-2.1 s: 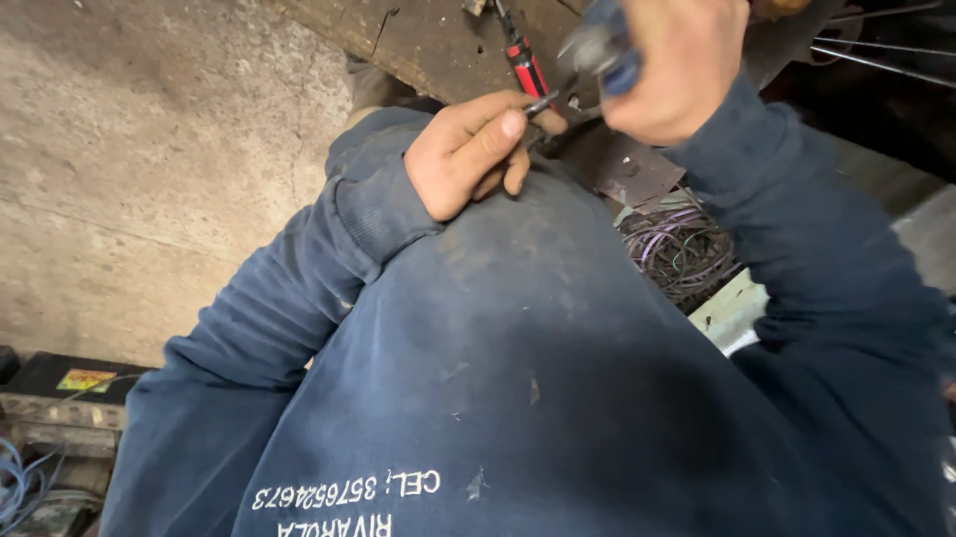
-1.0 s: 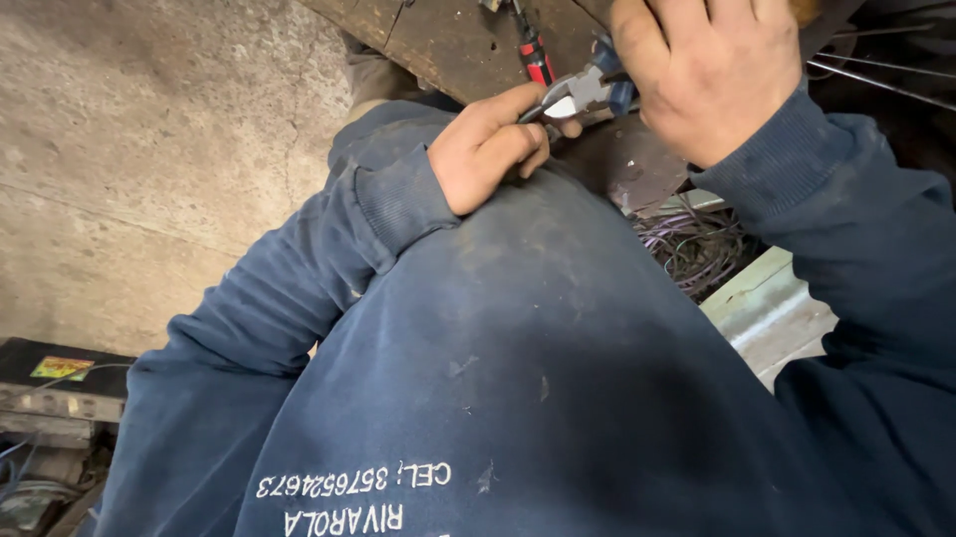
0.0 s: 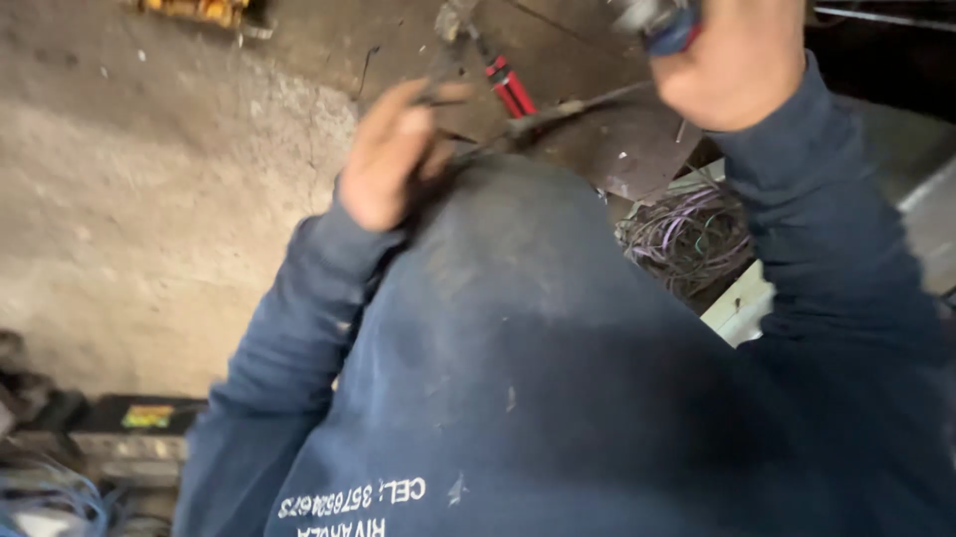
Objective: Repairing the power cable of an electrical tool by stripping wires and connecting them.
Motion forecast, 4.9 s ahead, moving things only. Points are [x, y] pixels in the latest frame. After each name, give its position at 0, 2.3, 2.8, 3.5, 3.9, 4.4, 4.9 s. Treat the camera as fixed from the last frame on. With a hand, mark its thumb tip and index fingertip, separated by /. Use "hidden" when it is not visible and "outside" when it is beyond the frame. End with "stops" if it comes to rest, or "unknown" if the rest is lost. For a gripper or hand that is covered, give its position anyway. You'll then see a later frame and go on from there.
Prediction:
dark power cable with white plug: [523, 128] hidden hidden outside outside outside [462, 1]

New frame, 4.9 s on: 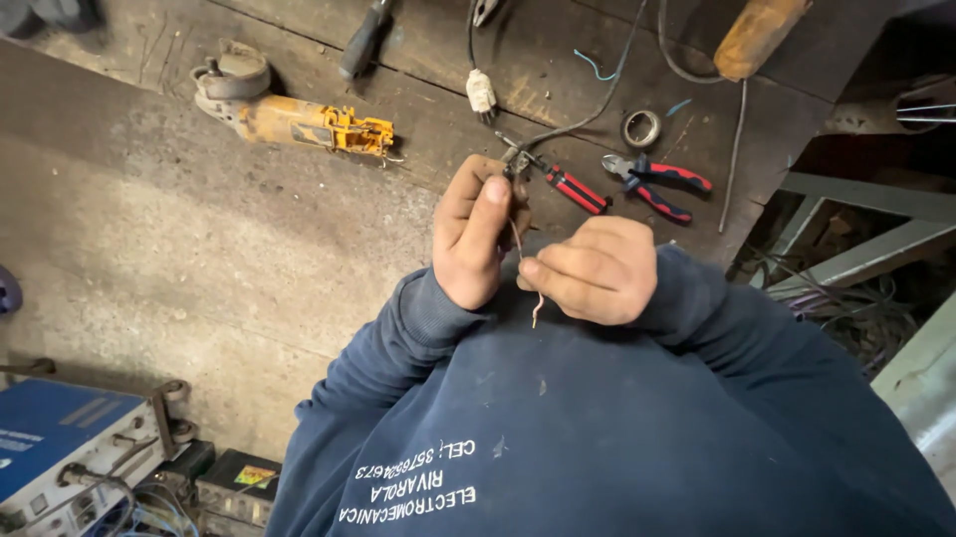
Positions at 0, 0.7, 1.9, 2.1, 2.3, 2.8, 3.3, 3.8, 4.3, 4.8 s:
dark power cable with white plug: [526, 146] [507, 153] [530, 160] [575, 152] [590, 148] [522, 198] [534, 201] [530, 163] [530, 161] [536, 158]
left hand: [499, 183]/[513, 194] [512, 206]/[515, 232] [524, 234]/[522, 224] [516, 225]/[518, 222] [511, 219]/[519, 219] [518, 207]/[505, 196] [519, 202]/[523, 215] [505, 195]/[505, 220] [531, 211]/[530, 226] [541, 195]/[543, 213]
right hand: [529, 275]/[527, 266] [549, 236]/[545, 192] [539, 223]/[532, 211] [547, 210]/[535, 203] [548, 206]/[539, 192] [533, 198]/[539, 179] [544, 208]/[543, 194] [532, 211]/[537, 185] [536, 222]/[554, 199] [545, 230]/[550, 199]

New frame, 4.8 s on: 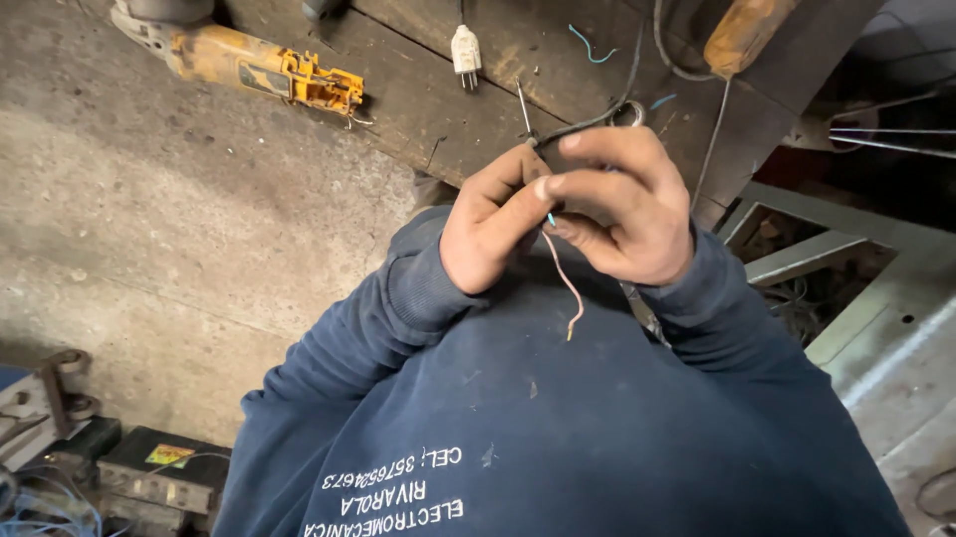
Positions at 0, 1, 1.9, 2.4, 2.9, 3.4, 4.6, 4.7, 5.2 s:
dark power cable with white plug: [544, 140] [553, 162] [579, 171] [596, 167] [605, 175] [583, 176] [569, 186] stops
left hand: [544, 182]/[542, 200] [567, 268]/[562, 251] [546, 297]/[515, 274] [564, 294]/[559, 267] [552, 289]/[543, 281] [527, 280]/[529, 308] [532, 310]/[503, 318] [532, 289]/[519, 304] [558, 349]/[525, 322]
right hand: [545, 220]/[558, 188] [640, 231]/[611, 230] [569, 333]/[589, 288] [606, 313]/[617, 288] [621, 355]/[581, 238] [541, 304]/[539, 266] [643, 286]/[602, 288] [626, 290]/[589, 276] [643, 315]/[623, 340]

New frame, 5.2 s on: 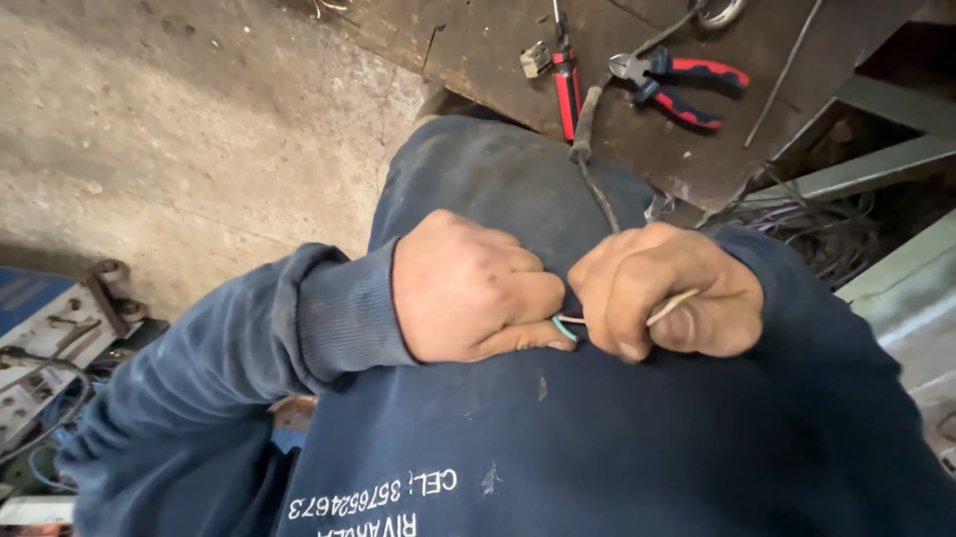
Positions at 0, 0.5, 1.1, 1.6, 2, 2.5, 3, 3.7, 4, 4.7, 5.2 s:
dark power cable with white plug: [584, 131] [619, 135] [626, 137] [630, 130] [624, 137] [619, 132] [618, 145] [631, 136] [628, 133] [590, 126] [592, 130]
left hand: [555, 346]/[516, 310] [560, 340]/[504, 310] [545, 306]/[507, 282] [528, 302]/[505, 279] [549, 323]/[517, 302] [567, 334]/[551, 307] [569, 360]/[518, 317] [558, 341]/[509, 314] [552, 339]/[499, 314] [551, 316]/[501, 303] [521, 278]/[525, 251]
right hand: [661, 336]/[633, 352] [679, 355]/[674, 357] [697, 309]/[670, 321] [632, 323]/[577, 305] [551, 299]/[550, 275] [614, 323]/[597, 309] [764, 339]/[704, 387] [798, 291]/[723, 341] [809, 278]/[746, 333] [591, 273]/[576, 272] [563, 285]/[536, 242]

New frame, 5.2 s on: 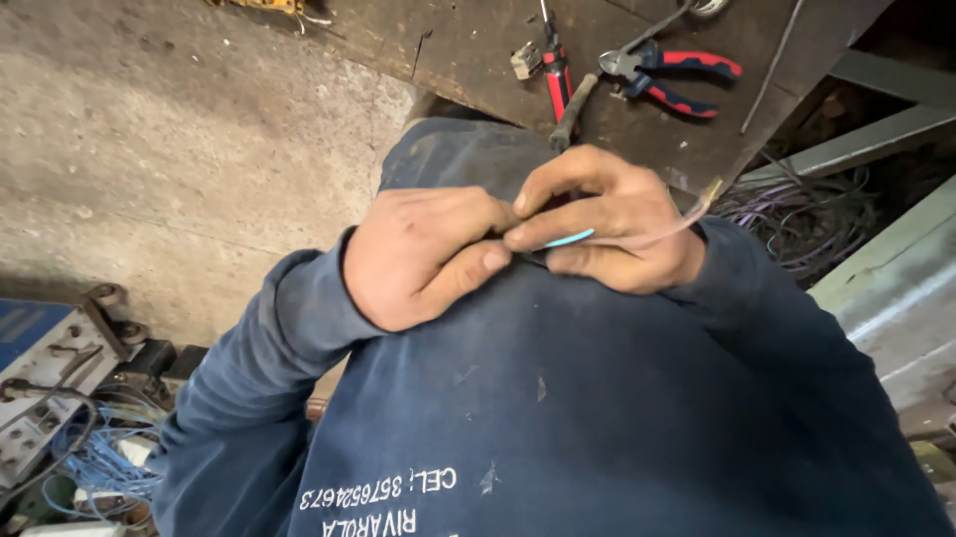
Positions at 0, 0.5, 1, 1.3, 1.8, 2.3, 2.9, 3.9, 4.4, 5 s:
dark power cable with white plug: [569, 119] [562, 125] [569, 127] [576, 121] [593, 118] [587, 118] [535, 126] [548, 119] [505, 160] [537, 95]
left hand: [510, 270]/[512, 244] [563, 242]/[534, 161] [540, 295]/[503, 277] [550, 302]/[484, 285] [556, 298]/[485, 282] [542, 298]/[475, 283] [530, 280]/[489, 269] [465, 261]/[476, 234] [479, 177]/[497, 126] [415, 124]/[449, 137]
right hand: [551, 274]/[522, 234] [537, 194]/[575, 138] [600, 329]/[583, 325] [624, 290]/[625, 312] [664, 265]/[654, 289] [734, 243]/[696, 265] [534, 239]/[527, 223] [527, 251]/[524, 220] [511, 175]/[529, 115] [656, 120]/[687, 63]

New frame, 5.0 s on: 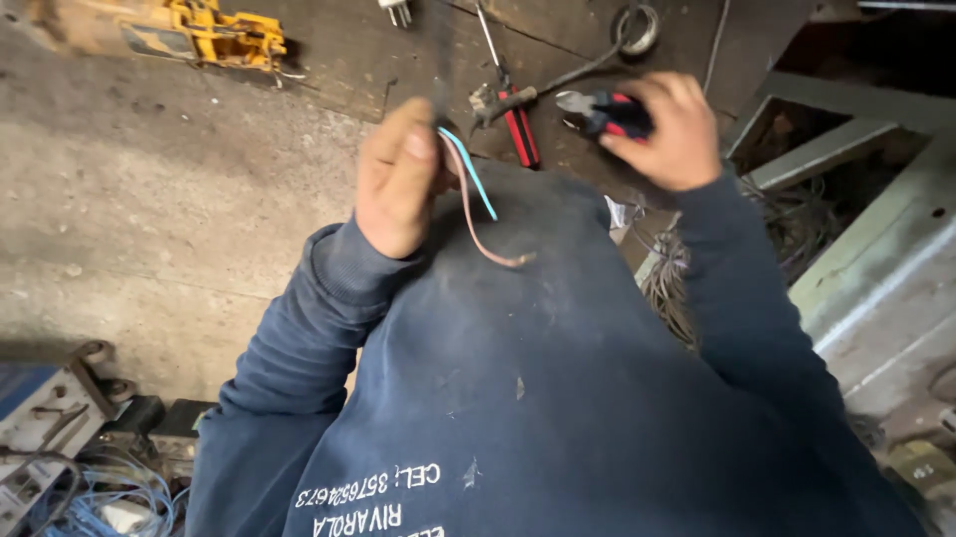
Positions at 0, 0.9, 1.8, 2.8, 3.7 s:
red and blue diagonal cutters: [609, 115] [548, 137] [581, 65] [540, 38] [540, 38]
dark power cable with white plug: [508, 103] [501, 137] [495, 116] [483, 178] [402, 116]
left hand: [404, 126]/[432, 143] [491, 138]/[494, 166] [459, 139]/[481, 100] [196, 155]/[239, 138] outside/[132, 187]
right hand: [613, 140]/[635, 91] [564, 173]/[515, 86] [580, 105]/[588, 47] [648, 16]/[633, 9] outside

